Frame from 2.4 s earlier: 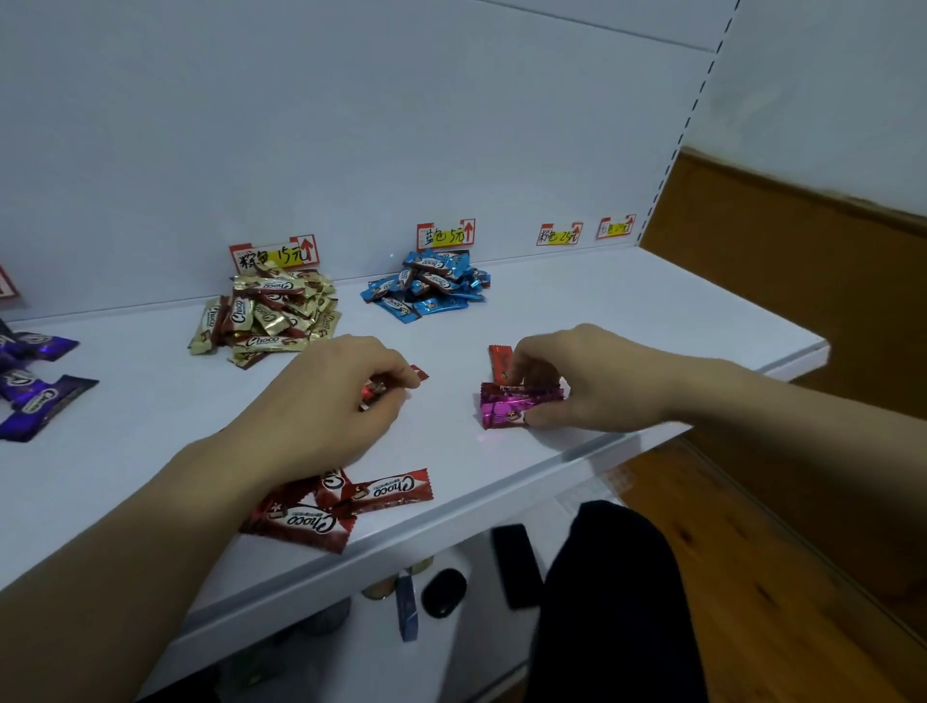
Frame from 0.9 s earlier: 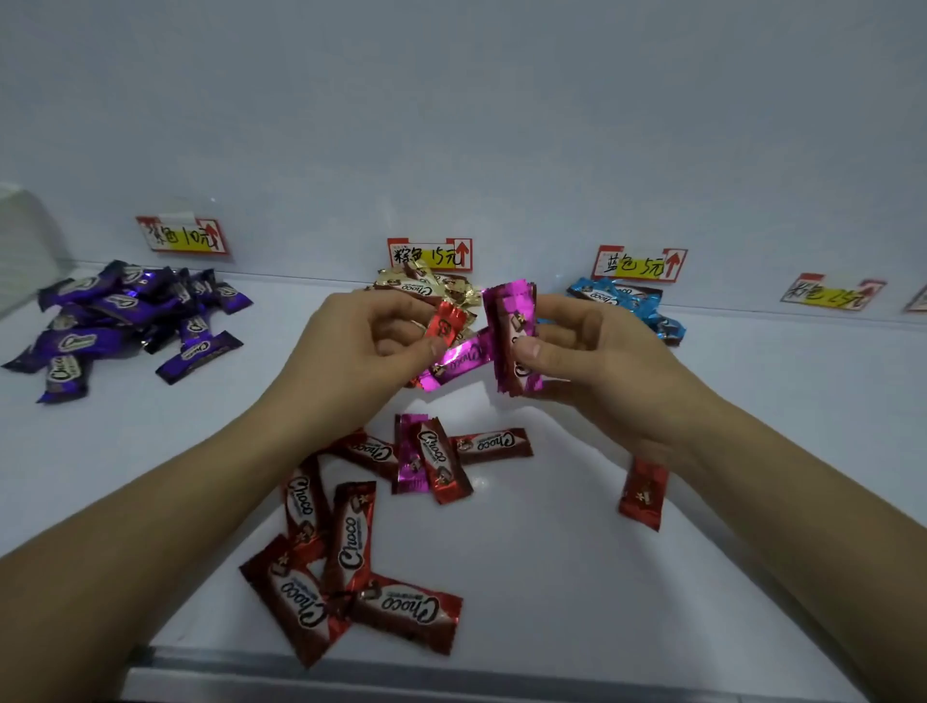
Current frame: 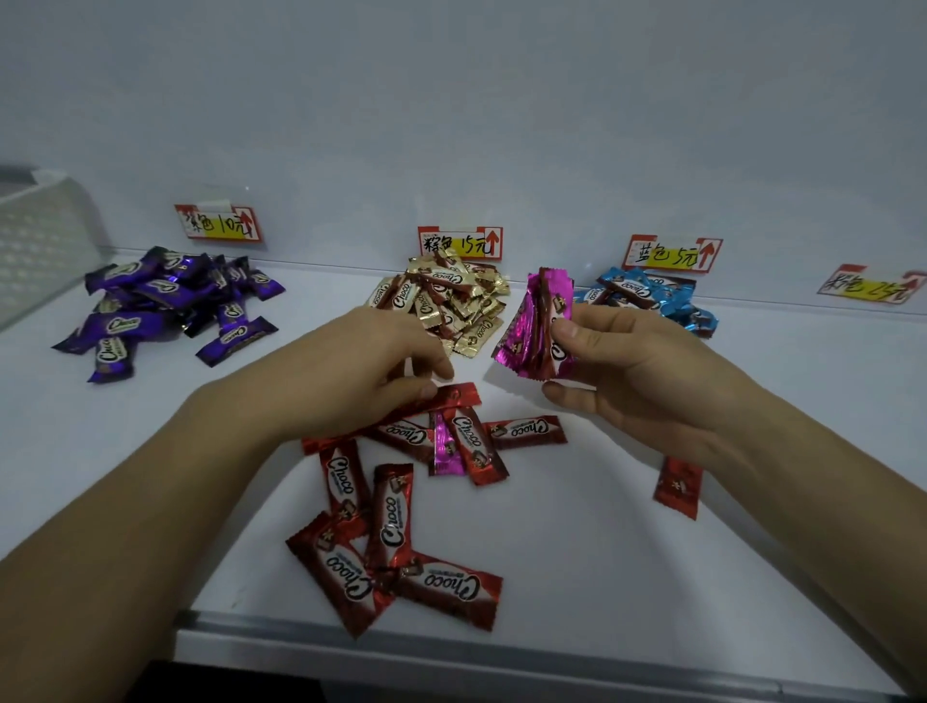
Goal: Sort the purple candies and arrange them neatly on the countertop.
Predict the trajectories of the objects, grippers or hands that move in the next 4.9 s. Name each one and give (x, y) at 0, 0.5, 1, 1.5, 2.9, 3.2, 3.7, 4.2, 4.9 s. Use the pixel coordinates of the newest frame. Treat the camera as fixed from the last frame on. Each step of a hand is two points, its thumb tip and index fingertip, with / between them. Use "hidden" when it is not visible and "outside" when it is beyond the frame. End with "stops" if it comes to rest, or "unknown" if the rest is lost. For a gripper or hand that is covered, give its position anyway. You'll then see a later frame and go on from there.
stack of pink candies: (539, 326) (525, 345) (531, 354) (538, 322) (893, 321) (865, 320) outside (877, 347) (877, 347)
pink candy: (446, 444) (446, 444) (455, 443) (476, 329) hidden hidden hidden hidden hidden
small bunch of red candies: (498, 438) (498, 438) (498, 438) (498, 438) (498, 438) (498, 438) (498, 438) (498, 438) (534, 430)
left hand: (440, 383)/(461, 369) (440, 430)/(487, 398) (446, 431)/(470, 421) (455, 310)/(461, 336) (800, 409)/(827, 375) (813, 405)/(823, 382) (801, 395)/(828, 356) (472, 386)/(504, 340) (354, 416)/(372, 375)
right hand: (553, 336)/(523, 322) (541, 359)/(507, 333) (541, 368)/(505, 344) (550, 339)/(519, 310) (909, 335)/(891, 306) (875, 334)/(855, 300) (908, 356)/(892, 302) (607, 410)/(577, 340) (552, 414)/(520, 370)

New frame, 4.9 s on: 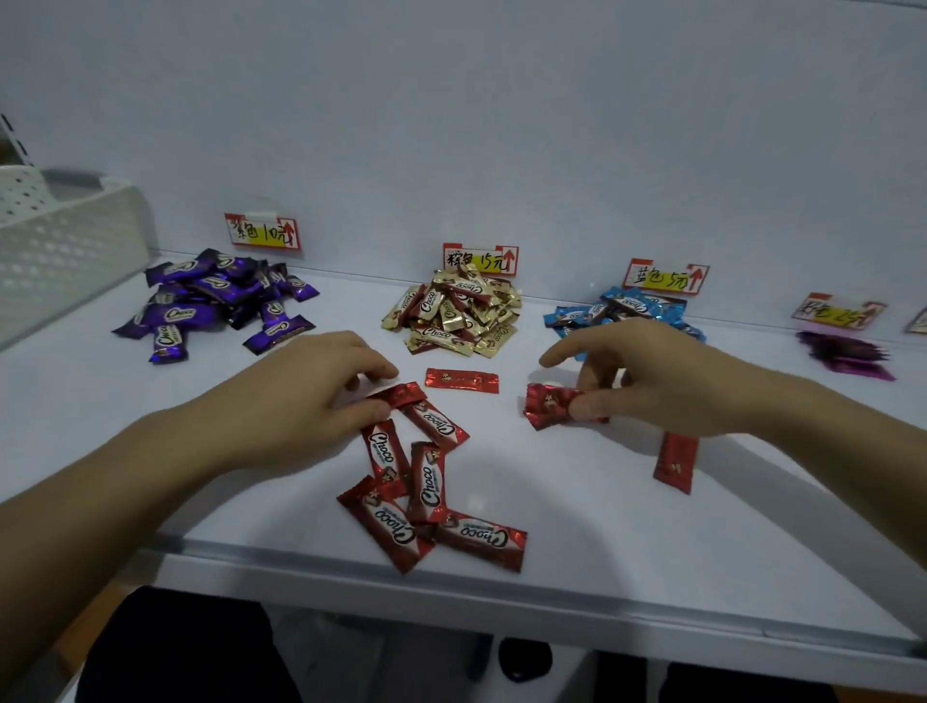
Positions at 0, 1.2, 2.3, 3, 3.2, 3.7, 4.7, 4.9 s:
bunch of red candies: (417, 486) (391, 394) (366, 447) (393, 535) (392, 520) (306, 383) (529, 344) (571, 363)
small bunch of red candies: (558, 404) (473, 372) (506, 456) (436, 436) (441, 437) (406, 444) hidden hidden
left hand: (392, 399)/(406, 367) (398, 394)/(423, 395) (355, 451)/(388, 428) (381, 545)/(407, 523) (389, 529)/(408, 507) (307, 383)/(317, 394) (567, 326)/(549, 313) (592, 350)/(590, 335)
right hand: (566, 403)/(538, 365) (478, 379)/(465, 362) (511, 458)/(499, 435) (431, 432)/(432, 420) (436, 437)/(441, 427) (423, 430)/(436, 432) (550, 354)/(555, 341) (584, 370)/(594, 354)

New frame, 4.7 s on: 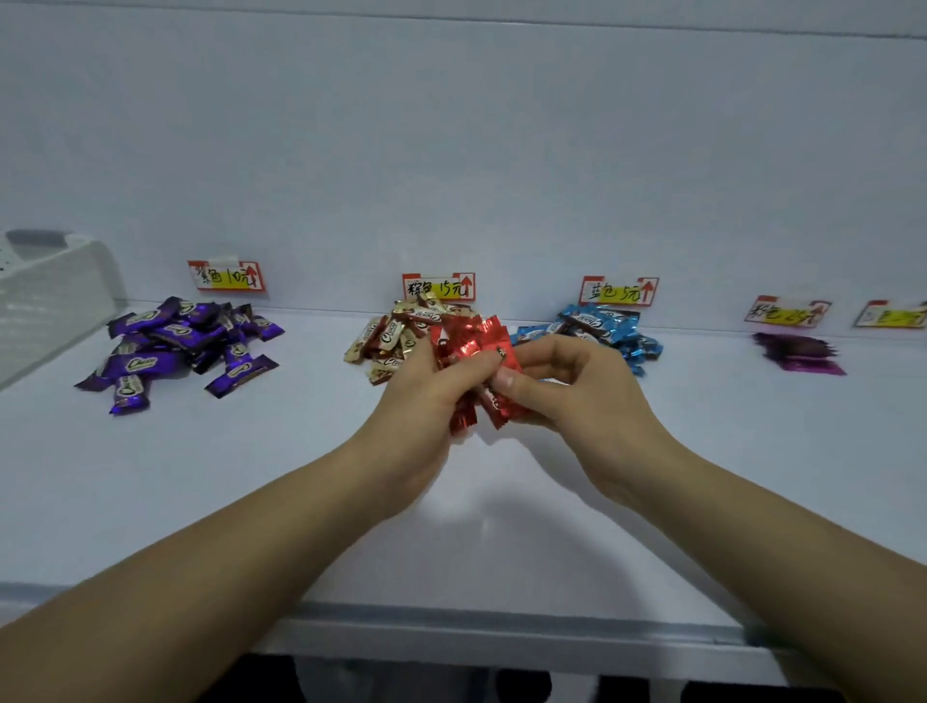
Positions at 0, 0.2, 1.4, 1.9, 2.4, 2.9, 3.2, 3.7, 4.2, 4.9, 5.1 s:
bunch of red candies: (472, 370) (514, 385) (526, 404) (531, 401) (621, 387) (904, 342) (922, 348) (890, 353) (900, 350) stops
left hand: (505, 350)/(496, 337) (537, 370)/(538, 355) (558, 421)/(555, 337) (554, 414)/(565, 344) (636, 361)/(648, 325) (785, 428)/(783, 396) (805, 398)/(798, 376) (798, 385)/(799, 369) (795, 393)/(799, 371) (458, 357)/(451, 310) (335, 368)/(341, 321)
right hand: (496, 378)/(501, 364) (529, 391)/(539, 374) (555, 422)/(567, 429) (525, 441)/(526, 395) (602, 409)/(607, 387) (915, 372)/outside outside outside/(885, 325) outside (571, 365)/(567, 302) (478, 374)/(478, 306)

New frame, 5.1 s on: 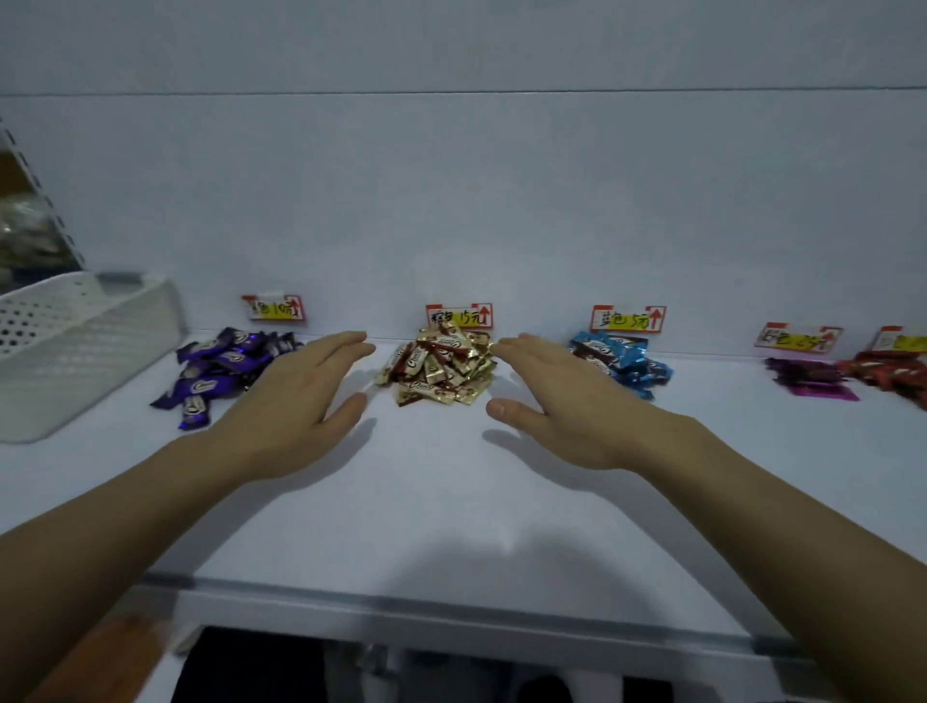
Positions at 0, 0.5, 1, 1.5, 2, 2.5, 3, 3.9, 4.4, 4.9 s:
pile of purple candies: (225, 370) (225, 370) (240, 375) (283, 450) (287, 457) (272, 457) stops
bunch of purple candies: hidden hidden hidden hidden hidden hidden hidden (147, 460) (182, 421) (211, 389)
left hand: (365, 393)/(370, 351) (189, 395)/(174, 339) (230, 339)/(236, 357) (271, 411)/(287, 420) (218, 384)/(254, 372) (240, 513)/(206, 461) (173, 467)/(171, 477) (154, 476)/(181, 468) (253, 404)/(216, 442) (234, 397)/(235, 387)
right hand: (488, 400)/(490, 338) (293, 402)/(312, 347) (250, 342)/(268, 359) (294, 401)/(308, 425) (335, 384)/(327, 387) (331, 382)/(324, 394) (320, 387)/(318, 403) (314, 404)/(314, 416) (276, 426)/(283, 410) (323, 403)/(317, 391)

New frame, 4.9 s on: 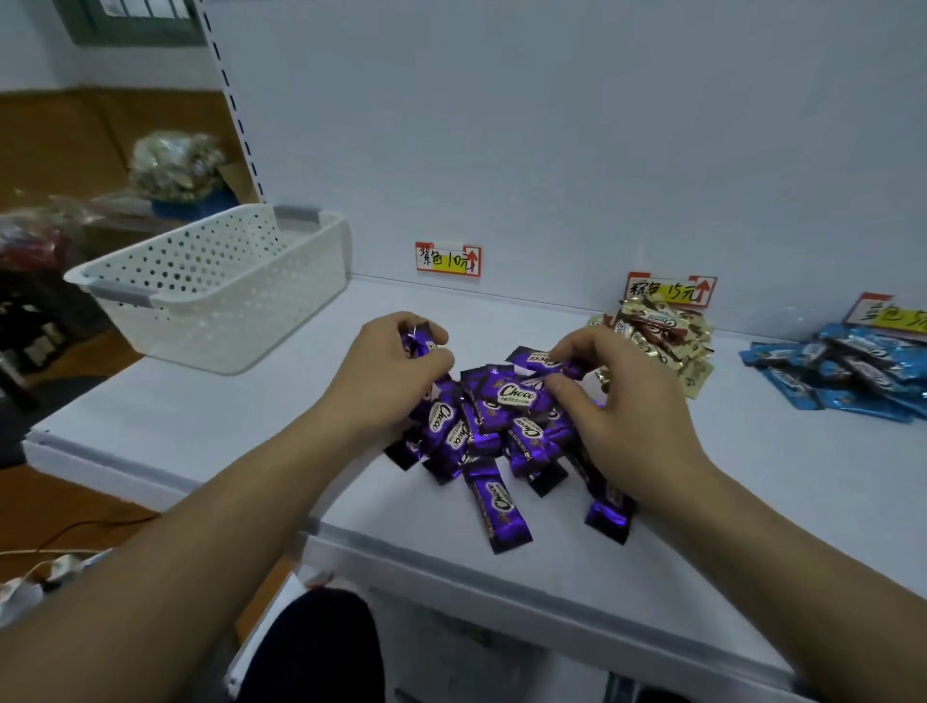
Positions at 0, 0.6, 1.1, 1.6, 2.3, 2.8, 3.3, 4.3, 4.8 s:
bunch of purple candies: (420, 344) (478, 317) (453, 322) (463, 321) (466, 303) (450, 318) (425, 306) (454, 364) (475, 382)
left hand: (442, 355)/(444, 345) (503, 283)/(509, 310) (480, 258)/(482, 283) (478, 288)/(478, 276) (491, 254)/(496, 274) (470, 284)/(478, 278) (459, 249)/(456, 269) (540, 434)/(489, 357) (490, 397)/(482, 370)
right hand: (551, 376)/(551, 363) (482, 318)/(479, 307) (509, 350)/(510, 347) (506, 341)/(521, 329) (488, 270)/(487, 292) (481, 350)/(472, 342) (440, 345)/(440, 335) (527, 344)/(505, 349) (554, 325)/(521, 336)

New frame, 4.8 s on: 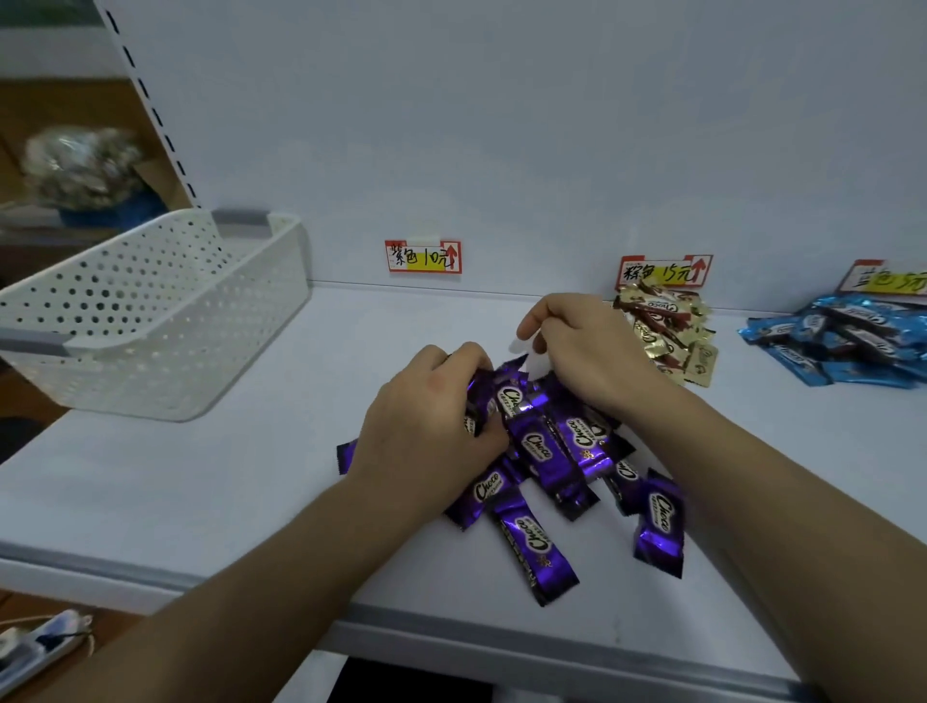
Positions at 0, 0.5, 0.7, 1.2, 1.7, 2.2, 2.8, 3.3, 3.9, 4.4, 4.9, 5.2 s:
bunch of purple candies: (481, 399) (429, 289) (390, 290) (326, 295) (322, 295) (318, 291) (325, 289) (328, 288) (333, 289) (349, 290) (363, 292) (363, 292)
purple candy: hidden (493, 380) (470, 370) (418, 314) (382, 298) (341, 273) (334, 264) (334, 264) (334, 264) (334, 264) hidden hidden
purple candy: hidden hidden hidden hidden hidden (371, 363) (434, 315) (428, 297) stops
purple candy: hidden hidden hidden hidden hidden (352, 380) (359, 376) (363, 377) (352, 369) (486, 302) (491, 317) (489, 303)
left hand: (501, 415)/(488, 384) (448, 293)/(439, 291) (419, 261)/(421, 275) (345, 257)/(336, 275) (339, 261)/(329, 278) (334, 260)/(328, 276) (342, 259)/(334, 275) (347, 261)/(335, 277) (348, 260)/(346, 276) (360, 252)/(370, 277) (382, 263)/(392, 280) (378, 265)/(390, 280)
right hand: (557, 324)/(522, 339) (483, 396)/(500, 375) (482, 384)/(486, 353) (451, 319)/(437, 315) (422, 307)/(422, 314) (380, 289)/(379, 301) (438, 326)/(443, 312) (447, 297)/(439, 303) (340, 383)/(378, 369) (476, 313)/(480, 301) (496, 316)/(494, 312) (499, 299)/(495, 299)

